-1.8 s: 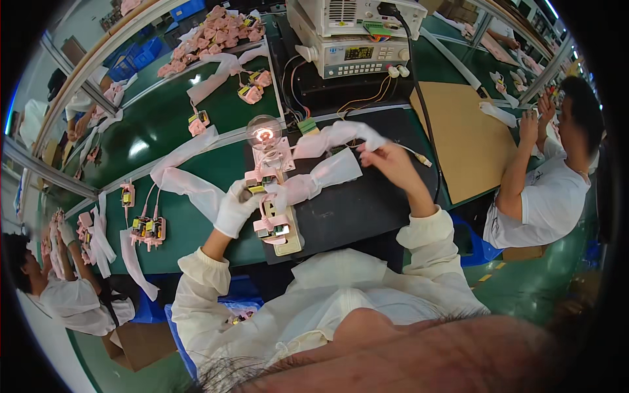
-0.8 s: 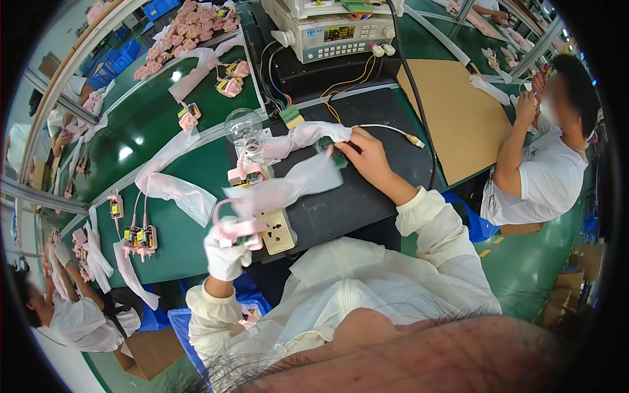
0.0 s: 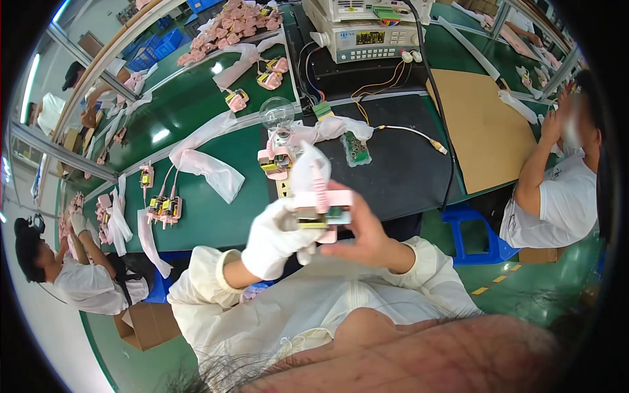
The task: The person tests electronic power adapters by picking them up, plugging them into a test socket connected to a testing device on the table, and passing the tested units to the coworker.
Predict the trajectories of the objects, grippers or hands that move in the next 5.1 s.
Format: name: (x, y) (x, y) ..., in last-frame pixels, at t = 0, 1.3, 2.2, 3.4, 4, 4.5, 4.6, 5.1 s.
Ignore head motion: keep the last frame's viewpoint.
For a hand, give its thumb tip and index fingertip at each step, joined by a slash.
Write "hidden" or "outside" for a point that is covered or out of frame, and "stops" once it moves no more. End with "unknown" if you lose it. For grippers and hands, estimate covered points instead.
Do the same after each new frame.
pink power adapter with sleeved cable: (275, 161) (275, 161) (275, 161) (275, 161) (275, 161) (272, 160) (269, 160) (255, 146)
pink power adapter with sleeved cable: (323, 211) (457, 115) hidden hidden hidden hidden hidden hidden
pink power adapter with sleeved cable: (237, 99) (193, 89) (280, 200) (291, 203) (281, 204) stops
left hand: (316, 228)/(311, 206) (190, 101)/(186, 80) (272, 224)/(245, 151) (285, 221)/(280, 204) (284, 224)/(278, 206) (279, 177)/(272, 157) (279, 178)/(275, 159) (254, 161)/(254, 151)
right hand: (325, 259)/(327, 190) (458, 125)/(461, 116) (337, 195)/(313, 184) (352, 204)/(350, 225) (380, 148)/(375, 138) (374, 143)/(371, 131) (373, 145)/(370, 133) (372, 146)/(365, 135)

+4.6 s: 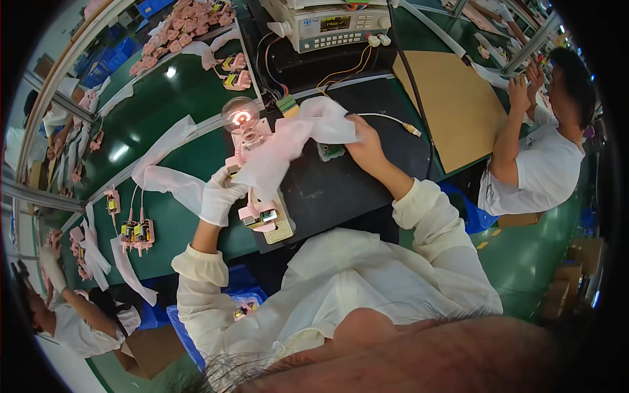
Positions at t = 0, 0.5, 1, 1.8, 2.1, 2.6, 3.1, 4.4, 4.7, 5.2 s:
pink power adapter with sleeved cable: (237, 167) (219, 155) (166, 256) (530, 174) (518, 82) (425, 94) (431, 97) hidden hidden hidden
pink power adapter with sleeved cable: (237, 81) (237, 81) (237, 81) (237, 81) (234, 82) (231, 82) (143, 113) (289, 230) (296, 229) (214, 165)
left hand: (249, 184)/(243, 165) (221, 171)/(219, 160) (182, 278)/(159, 231) (204, 87)/(197, 72) (237, 89)/(217, 82) (228, 82)/(225, 77) (134, 142)/(138, 127) (288, 265)/(272, 214) (292, 266)/(280, 216) (221, 181)/(223, 168)
right hand: (344, 135)/(340, 123) (343, 137)/(335, 126) (318, 240)/(301, 219) (528, 181)/(530, 145) (504, 96)/(518, 84) (430, 103)/(429, 98) (455, 119)/(462, 105) (307, 254)/(284, 219) (310, 268)/(281, 216) (319, 141)/(301, 144)

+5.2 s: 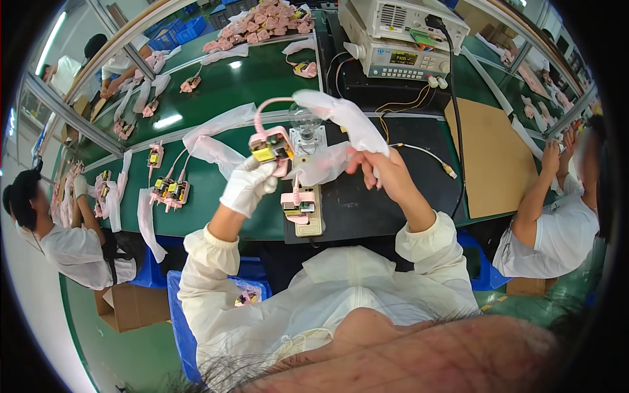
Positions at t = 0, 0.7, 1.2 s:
pink power adapter with sleeved cable: (271, 149) (291, 164) (292, 164)
left hand: (273, 165)/(276, 156) (293, 177)/(290, 160) (291, 175)/(288, 162)
right hand: (369, 155)/(353, 154) (407, 159)/(402, 158) (391, 171)/(383, 161)

